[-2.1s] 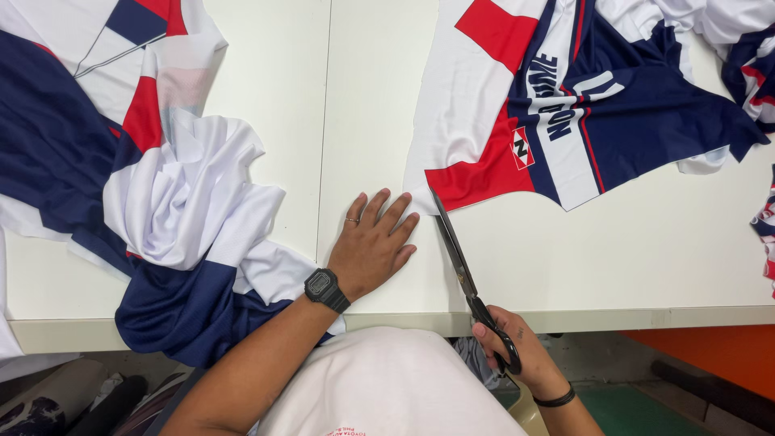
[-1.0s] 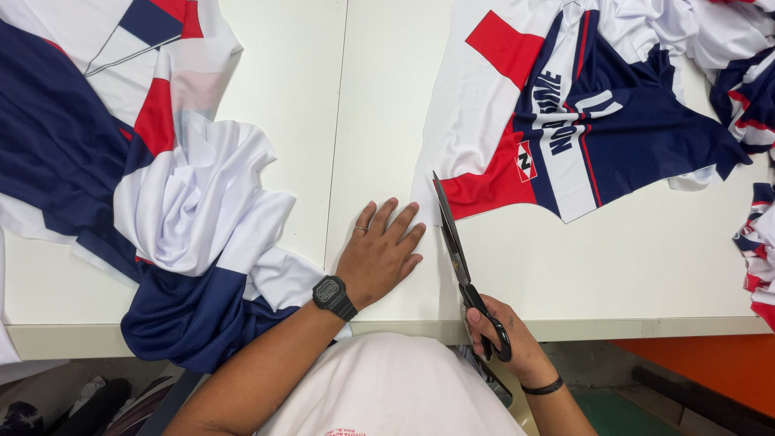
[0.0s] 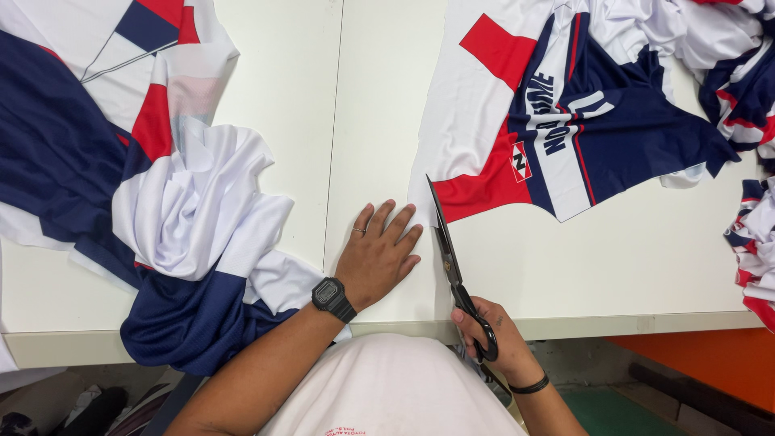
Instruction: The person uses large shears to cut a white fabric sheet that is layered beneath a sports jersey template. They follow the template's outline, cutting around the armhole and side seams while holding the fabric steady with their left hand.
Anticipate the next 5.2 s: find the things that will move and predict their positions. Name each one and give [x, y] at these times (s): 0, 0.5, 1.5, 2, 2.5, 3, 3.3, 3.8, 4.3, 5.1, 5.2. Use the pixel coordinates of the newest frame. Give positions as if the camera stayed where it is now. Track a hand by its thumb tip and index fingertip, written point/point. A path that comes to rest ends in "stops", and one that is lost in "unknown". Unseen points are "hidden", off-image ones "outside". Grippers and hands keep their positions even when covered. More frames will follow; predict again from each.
large black-handled shears: [453, 271] [467, 319] [628, 167] outside [517, 254] [468, 317] [458, 324] [414, 315] [419, 292] [439, 335] [445, 354]
navy, red and white NORD PRIME 17 jersey fabric: [563, 115] [563, 124] [497, 177] [480, 57] outside [515, 27] [516, 28] [503, 24] [503, 24] [505, 29] [515, 48]
left hand: [415, 259]/[418, 227] [396, 214]/[396, 193] [449, 71]/[441, 14] outside [450, 239]/[457, 202] [436, 202]/[440, 173] [403, 203]/[404, 150] [438, 215]/[433, 209] [436, 214]/[437, 208] [486, 236]/[497, 212] [507, 228]/[531, 211]
right hand: [452, 309]/[461, 327] [479, 361]/[475, 371] [592, 206]/[629, 199] [602, 22]/outside [529, 308]/[519, 302] [478, 366]/[460, 372] [456, 368]/[437, 378] [403, 356]/[387, 373] [404, 326]/[389, 349] [432, 375]/[403, 373] [430, 388]/[406, 390]

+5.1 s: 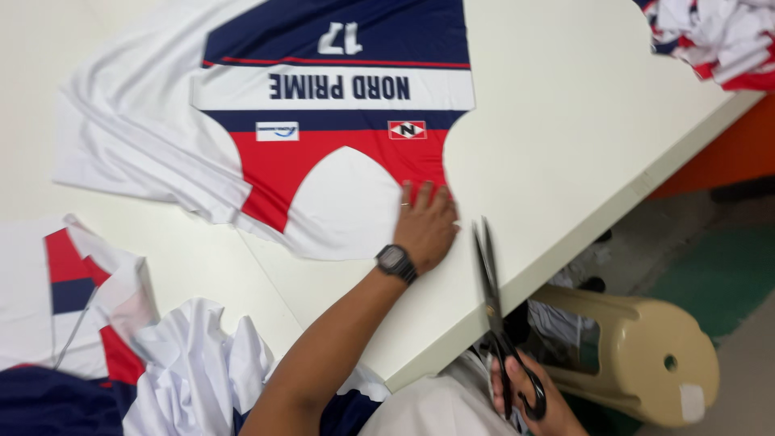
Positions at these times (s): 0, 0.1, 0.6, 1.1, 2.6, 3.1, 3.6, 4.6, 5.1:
large black-handled shears: [495, 320] [513, 327] [476, 320] [449, 297] [457, 291] [455, 287] [446, 277] [452, 277] [442, 251]
navy, red and white NORD PRIME 17 jersey fabric: [339, 87] [357, 93] [338, 97] [327, 91] stops
left hand: [460, 227]/[454, 203] [468, 212]/[473, 185] [417, 257]/[412, 239] [410, 250]/[409, 243] [408, 248]/[408, 243] [409, 249]/[408, 245] [408, 248]/[407, 244] [419, 254]/[403, 242] [392, 240]/[369, 219]
right hand: [513, 355]/[495, 368] [521, 365]/[509, 376] [495, 357]/[489, 374] [457, 330]/[461, 353] [467, 324]/[476, 343] [468, 320]/[469, 339] [456, 309]/[463, 331] [462, 311]/[474, 331] [459, 277]/[466, 299]

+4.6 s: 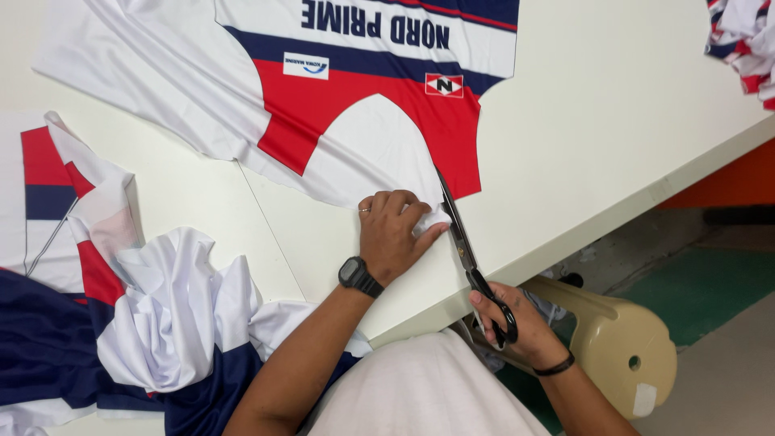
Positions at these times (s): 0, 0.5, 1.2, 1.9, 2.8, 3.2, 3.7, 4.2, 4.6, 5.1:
large black-handled shears: [466, 257] [462, 228] [459, 227] [468, 220] [466, 194] [464, 194] [461, 173] [466, 170] [462, 156] [470, 153]
left hand: [441, 227]/[426, 212] [413, 208]/[392, 182] [416, 209]/[391, 184] [415, 210]/[391, 183] [416, 211]/[391, 184] [411, 200]/[382, 185] [404, 205]/[373, 189] stops
right hand: [472, 292]/[477, 313] [475, 258]/[475, 281] [468, 256]/[475, 281] [480, 249]/[490, 270] [479, 219]/[496, 236] [477, 217]/[492, 231] [476, 190]/[490, 207] [479, 189]/[498, 198] [484, 170]/[502, 183] [485, 172]/[509, 175]

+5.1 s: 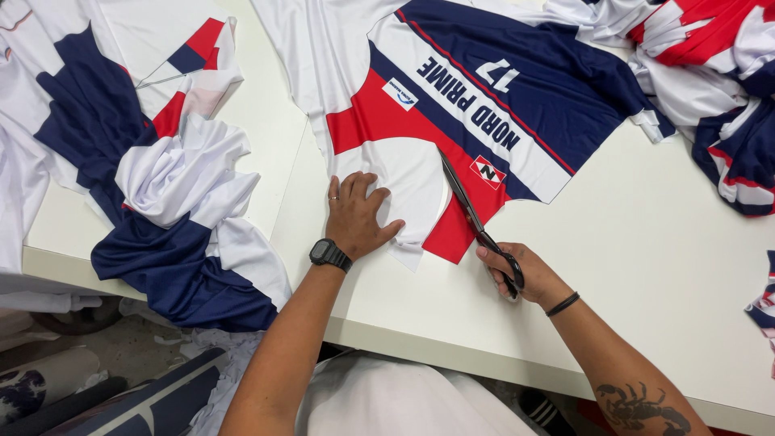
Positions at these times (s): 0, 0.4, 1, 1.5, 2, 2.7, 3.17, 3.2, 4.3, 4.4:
large black-handled shears: [476, 225] [479, 221] [507, 234] [588, 118] [573, 341] [572, 311] [495, 342] [496, 342] [473, 315] [472, 314]
navy, red and white NORD PRIME 17 jersey fabric: [469, 103] [469, 103] [469, 103] [486, 116] [533, 231] [522, 254] [511, 252] stops
left hand: [398, 226]/[385, 195] [401, 226]/[384, 198] [400, 223]/[383, 196] [360, 153]/[345, 138] [467, 94]/[451, 67] [363, 282]/[345, 249] [406, 285]/[400, 270] [406, 283]/[400, 270] [402, 286]/[394, 285] [402, 286]/[394, 285]
right hand: [476, 248]/[494, 269] [483, 239]/[498, 265] [522, 264]/[532, 275] [577, 164]/[610, 144] [557, 361]/[599, 355] [564, 368]/[579, 340] [520, 375]/[512, 393] [520, 375]/[513, 394] [481, 345]/[482, 363] [481, 345]/[482, 365]

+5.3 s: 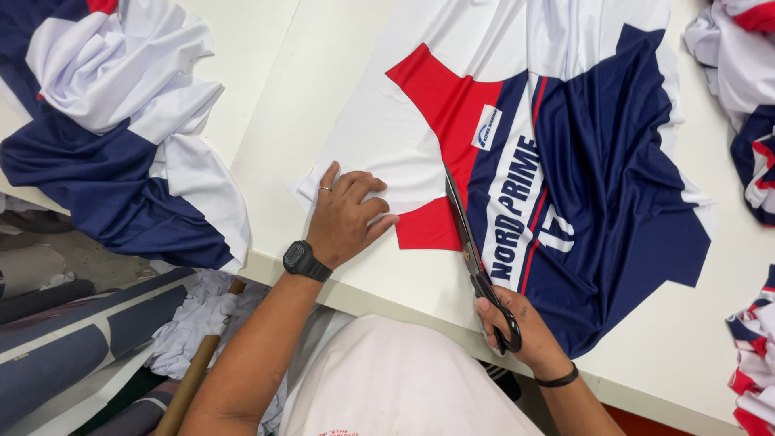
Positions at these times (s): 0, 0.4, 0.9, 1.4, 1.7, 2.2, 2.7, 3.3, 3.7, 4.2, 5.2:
large black-handled shears: [473, 262] [468, 251] [467, 248] [475, 251] [477, 249] [474, 239] [468, 223] [470, 225] [473, 223] [463, 197] [463, 191]
left hand: [393, 220]/[380, 217] [387, 216]/[381, 205] [389, 217]/[379, 206] [387, 216]/[378, 205] [387, 215]/[377, 205] [384, 217]/[374, 207] [383, 217]/[373, 207] [381, 216]/[372, 208] [380, 216]/[371, 208] stops
right hand: [476, 296]/[479, 315] [480, 287]/[477, 309] [477, 283]/[479, 303] [479, 286]/[490, 305] [482, 286]/[492, 301] [490, 274]/[491, 293] [477, 255]/[484, 276] [476, 258]/[494, 281] [480, 259]/[495, 275] [476, 228]/[489, 252] [475, 226]/[499, 243]

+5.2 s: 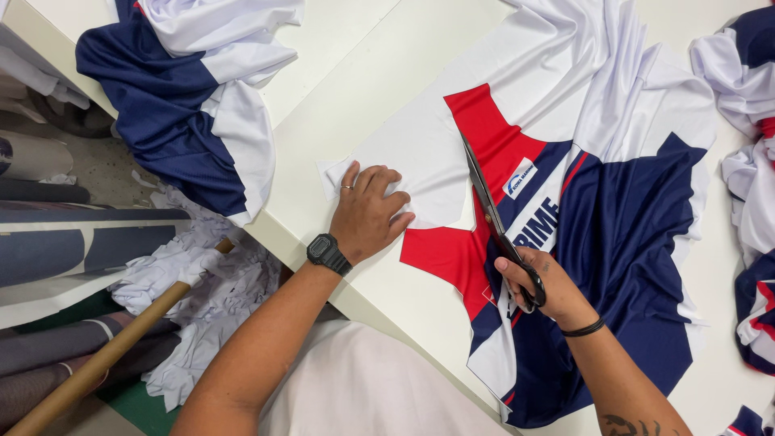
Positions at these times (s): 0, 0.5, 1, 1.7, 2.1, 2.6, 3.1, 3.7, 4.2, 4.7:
large black-handled shears: [495, 222] [497, 204] [491, 198] [490, 197] [493, 195] [490, 175] [494, 173] [495, 161] [521, 192] [513, 290]
left hand: [409, 217]/[402, 206] [405, 218]/[400, 207] [404, 217]/[397, 206] [402, 218]/[395, 207] [401, 217]/[395, 205] [399, 221]/[394, 210] [401, 222]/[394, 210] [404, 218]/[397, 206] [386, 212]/[381, 210] [302, 188]/[302, 171]
right hand: [498, 257]/[514, 280] [510, 230]/[514, 256] [501, 223]/[513, 253] [495, 226]/[512, 250] [501, 222]/[514, 246] [502, 200]/[513, 225] [507, 196]/[514, 223] [510, 181]/[517, 209] [509, 229]/[537, 231] [522, 304]/[563, 294]

